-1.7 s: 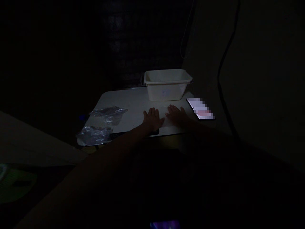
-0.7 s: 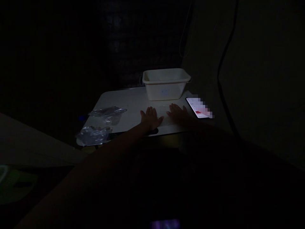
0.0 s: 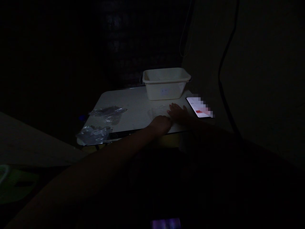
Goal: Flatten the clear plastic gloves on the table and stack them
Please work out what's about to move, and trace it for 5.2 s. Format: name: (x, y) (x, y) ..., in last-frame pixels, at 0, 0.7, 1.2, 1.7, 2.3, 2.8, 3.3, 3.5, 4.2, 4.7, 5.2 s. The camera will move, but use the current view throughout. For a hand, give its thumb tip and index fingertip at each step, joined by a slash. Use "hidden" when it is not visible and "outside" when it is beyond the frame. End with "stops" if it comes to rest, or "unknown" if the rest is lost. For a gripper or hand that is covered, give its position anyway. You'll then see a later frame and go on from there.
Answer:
clear plastic glove: (161, 112) (160, 112) (163, 114) (159, 108) (157, 109) (157, 110) (159, 109) (158, 113) (155, 115) (155, 117) (156, 118)
left hand: (169, 126)/(168, 127) (171, 125)/(172, 126) (165, 107)/(166, 110) (149, 96)/(153, 100) (151, 104)/(152, 102) (149, 107)/(151, 107) (147, 108)/(150, 106) (146, 111)/(148, 110) (155, 118)/(154, 111) stops
right hand: (171, 115)/(167, 112) (172, 115)/(167, 113) (175, 93)/(168, 98) (172, 96)/(161, 102) (169, 101)/(164, 104) (168, 106)/(166, 104) (169, 107)/(165, 106) (170, 107)/(166, 106) (154, 112)/(152, 107) (153, 118)/(153, 111) (153, 118)/(153, 111)

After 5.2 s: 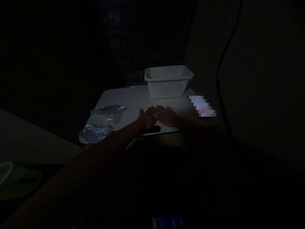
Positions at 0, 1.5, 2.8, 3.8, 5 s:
clear plastic glove: (157, 116) (160, 115) (161, 114) (160, 107) (159, 103)
left hand: (157, 117)/(156, 109) (157, 117)/(156, 110) (158, 119)/(156, 111) (155, 108)/(155, 108) (154, 105)/(152, 106)
right hand: (155, 116)/(154, 110) (163, 113)/(165, 107) (164, 108)/(164, 109) (164, 92)/(163, 91) unknown

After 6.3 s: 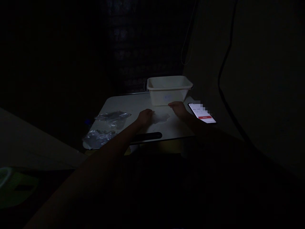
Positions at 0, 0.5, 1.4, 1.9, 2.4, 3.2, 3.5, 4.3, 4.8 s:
left hand: (152, 113)/(154, 113) (157, 121)/(156, 115) (159, 123)/(160, 115) stops
right hand: (171, 107)/(166, 106) (157, 120)/(157, 115) (155, 121)/(154, 114) (156, 122)/(157, 116) stops

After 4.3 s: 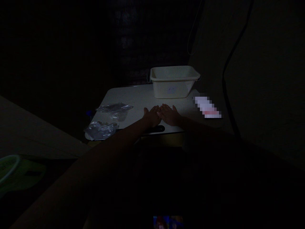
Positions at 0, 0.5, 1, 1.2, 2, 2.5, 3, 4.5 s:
clear plastic glove: hidden hidden (162, 114) (164, 112) (159, 104) (161, 96) (162, 94) (166, 99)
right hand: (158, 114)/(160, 108) (158, 114)/(159, 108) (159, 109)/(160, 110) (163, 107)/(162, 106) (159, 103)/(161, 102) (163, 96)/(165, 97) (165, 92)/(165, 93) (169, 93)/(170, 95)

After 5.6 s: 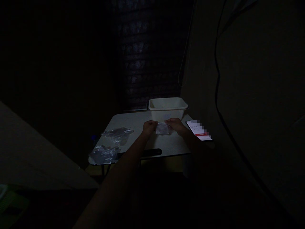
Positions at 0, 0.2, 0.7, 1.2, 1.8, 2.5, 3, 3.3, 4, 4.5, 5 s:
clear plastic glove: (163, 128) (163, 128) (171, 104) (176, 111) (171, 116) (164, 111) hidden hidden hidden hidden hidden
clear plastic glove: (120, 135) (120, 135) (120, 135) (120, 135) (120, 135) (120, 135) (120, 135) (112, 133) (131, 125) (145, 123) (158, 131)
left hand: (158, 123)/(158, 125) (157, 123)/(157, 124) (149, 105)/(146, 107) (152, 117)/(144, 111) (153, 118)/(144, 111) (154, 112)/(150, 109) (151, 116)/(150, 114) (126, 125)/(128, 123) (129, 122)/(131, 124) (140, 119)/(140, 120) (154, 126)/(153, 122)
right hand: (164, 121)/(166, 124) (164, 122)/(166, 125) (176, 101)/(176, 102) (181, 102)/(178, 104) (177, 111)/(174, 109) (167, 110)/(172, 116) (173, 112)/(169, 108) (164, 116)/(161, 113) (156, 123)/(153, 123) (149, 123)/(147, 125) (163, 126)/(163, 127)

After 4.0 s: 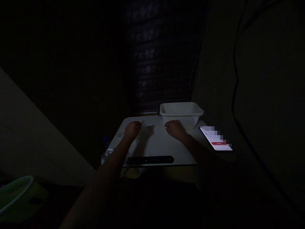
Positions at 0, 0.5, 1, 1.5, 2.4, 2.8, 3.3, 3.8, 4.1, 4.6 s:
clear plastic glove: (142, 128) (156, 128) (170, 137) (179, 137) (173, 133) (172, 134) (172, 135) (172, 141) (171, 141) (170, 143)
left hand: (140, 126)/(142, 128) (151, 123)/(152, 124) (165, 131)/(164, 127) (174, 134)/(176, 129) (167, 126)/(167, 127) (170, 128)/(168, 130) (167, 129)/(165, 129) (164, 133)/(162, 135) (158, 133)/(159, 135) (162, 135)/(161, 135)
right hand: (167, 128)/(164, 128) (161, 127)/(159, 130) (175, 132)/(175, 133) (180, 127)/(178, 127) (184, 121)/(183, 124) (176, 129)/(176, 129) (182, 124)/(183, 127) (183, 128)/(184, 124) (184, 127)/(183, 124) (180, 127)/(177, 122)

